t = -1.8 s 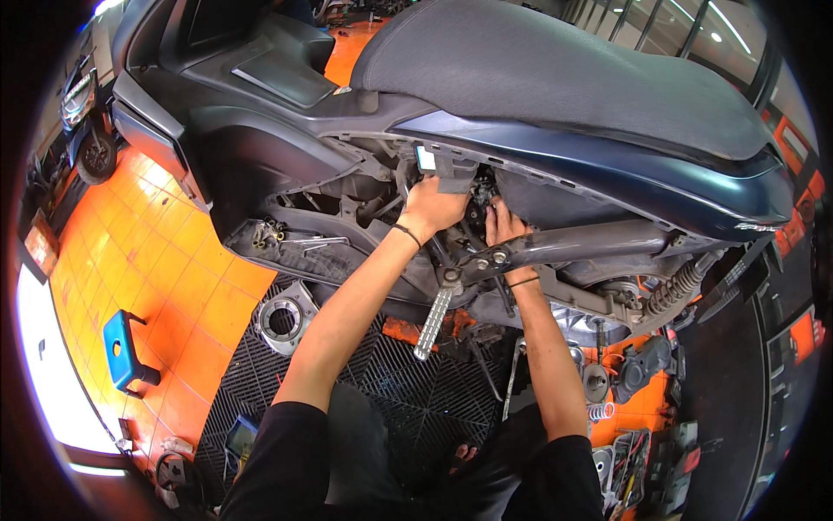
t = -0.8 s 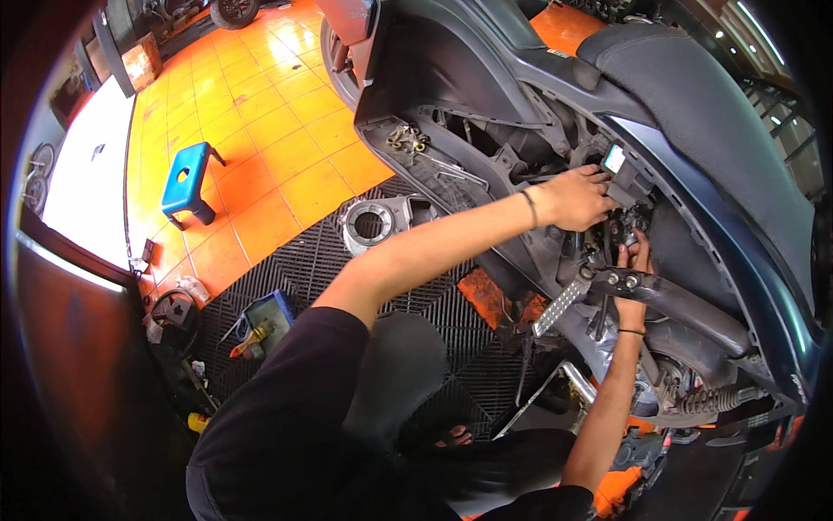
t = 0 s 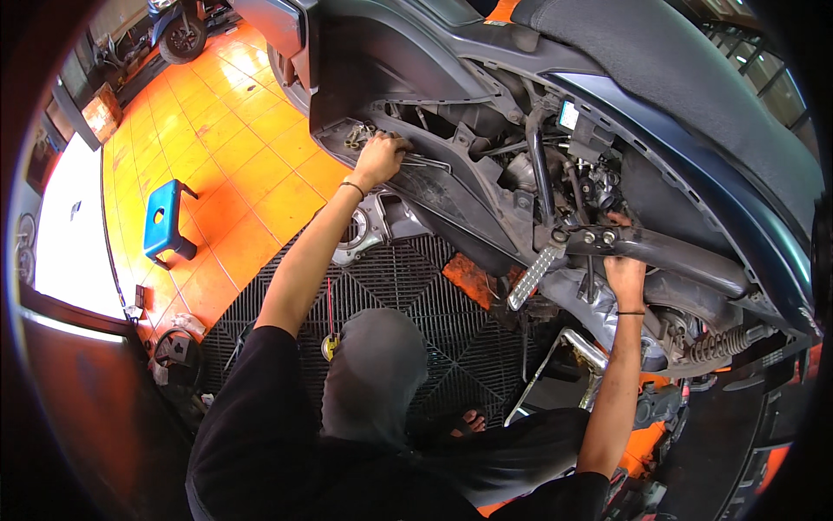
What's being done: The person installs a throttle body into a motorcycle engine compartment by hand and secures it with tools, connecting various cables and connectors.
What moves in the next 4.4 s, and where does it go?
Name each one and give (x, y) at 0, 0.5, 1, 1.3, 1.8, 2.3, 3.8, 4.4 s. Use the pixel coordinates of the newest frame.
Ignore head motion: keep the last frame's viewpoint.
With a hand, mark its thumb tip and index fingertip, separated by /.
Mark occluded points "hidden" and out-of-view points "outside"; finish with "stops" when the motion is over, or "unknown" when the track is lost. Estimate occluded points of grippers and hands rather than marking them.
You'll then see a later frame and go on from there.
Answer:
metal throttle body: (603, 186) (599, 192) (578, 162) (584, 178) (592, 186) (599, 192) (587, 170) (583, 169)
left hand: (403, 152)/(408, 146) (424, 158)/(398, 148) (399, 139)/(389, 138) (470, 140)/(462, 141) (564, 177)/(576, 177) (566, 157)/(586, 150) (565, 170)/(584, 139) (558, 170)/(578, 132)
right hand: (613, 243)/(614, 220) (601, 255)/(607, 243) (589, 236)/(593, 238) (594, 222)/(583, 222) (590, 206)/(586, 195) (602, 215)/(599, 209) (604, 205)/(597, 197) (605, 206)/(600, 197)

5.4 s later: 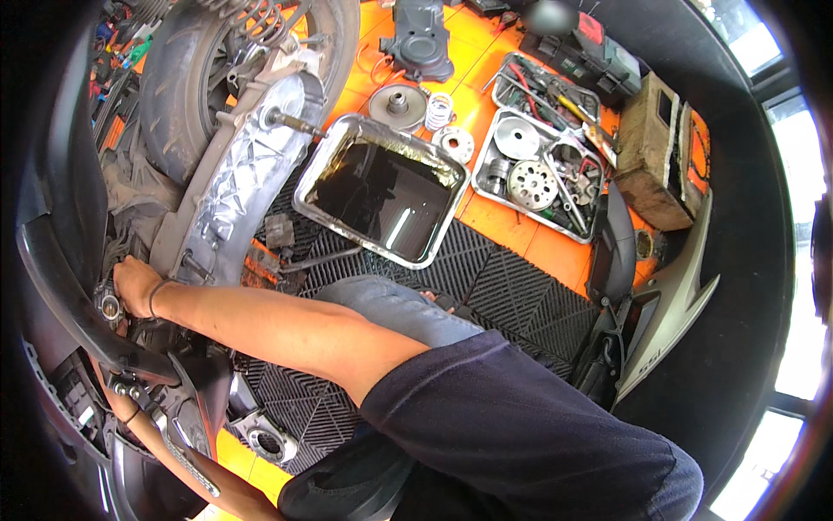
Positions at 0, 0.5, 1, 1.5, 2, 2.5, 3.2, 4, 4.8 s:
metal throttle body: (109, 305) (111, 316) (122, 289) (124, 279) (123, 277) (124, 267) (122, 274) (107, 287) (117, 260)
left hand: (107, 359)/(92, 342) (113, 378)/(100, 366) (126, 312)/(110, 306) (134, 304)/(108, 295) (132, 309)/(112, 302) (130, 310)/(111, 302) (129, 312)/(97, 301) (118, 376)/(97, 351) (186, 434)/(180, 428)
right hand: (128, 290)/(125, 287) (129, 311)/(127, 300) (139, 281)/(135, 277) (146, 260)/(143, 256) (146, 256)/(142, 254) (146, 253)/(141, 249) (144, 259)/(139, 255) (139, 251)/(139, 243) (138, 253)/(136, 252)

